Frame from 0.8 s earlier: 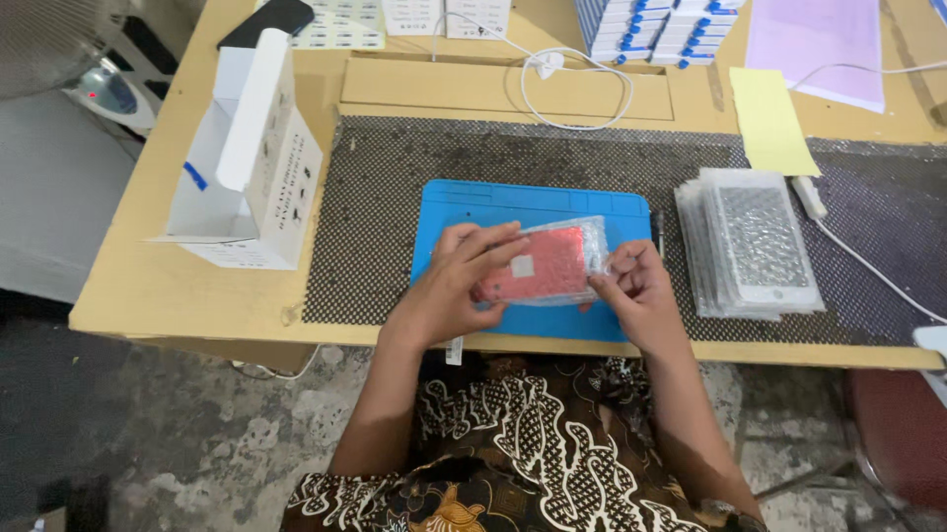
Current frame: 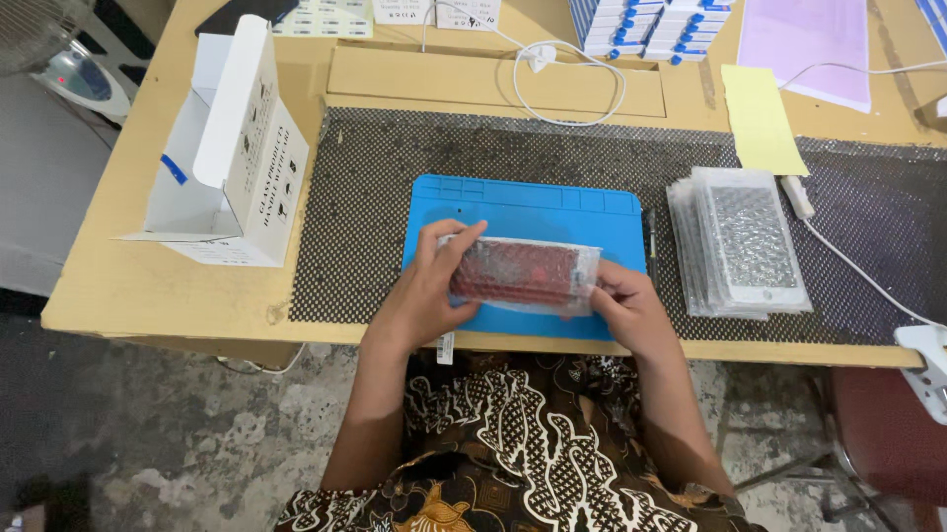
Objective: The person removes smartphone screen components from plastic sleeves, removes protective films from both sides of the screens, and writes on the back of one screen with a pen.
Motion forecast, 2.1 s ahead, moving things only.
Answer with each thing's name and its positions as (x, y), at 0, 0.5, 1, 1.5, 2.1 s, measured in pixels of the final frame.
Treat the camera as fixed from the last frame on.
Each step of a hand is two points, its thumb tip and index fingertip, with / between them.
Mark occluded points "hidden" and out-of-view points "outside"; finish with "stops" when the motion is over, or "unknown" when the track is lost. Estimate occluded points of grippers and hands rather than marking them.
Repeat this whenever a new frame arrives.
smartphone screen with red backing film: (515, 273) (538, 279) (568, 275) (555, 274) (552, 274)
left hand: (469, 301)/(484, 226) (479, 314)/(493, 237) (467, 309)/(484, 234) (496, 311)/(472, 231) (502, 322)/(466, 234)
right hand: (577, 284)/(563, 278) (593, 277)/(583, 305) (631, 257)/(608, 278) (614, 261)/(594, 280) (614, 260)/(605, 278)

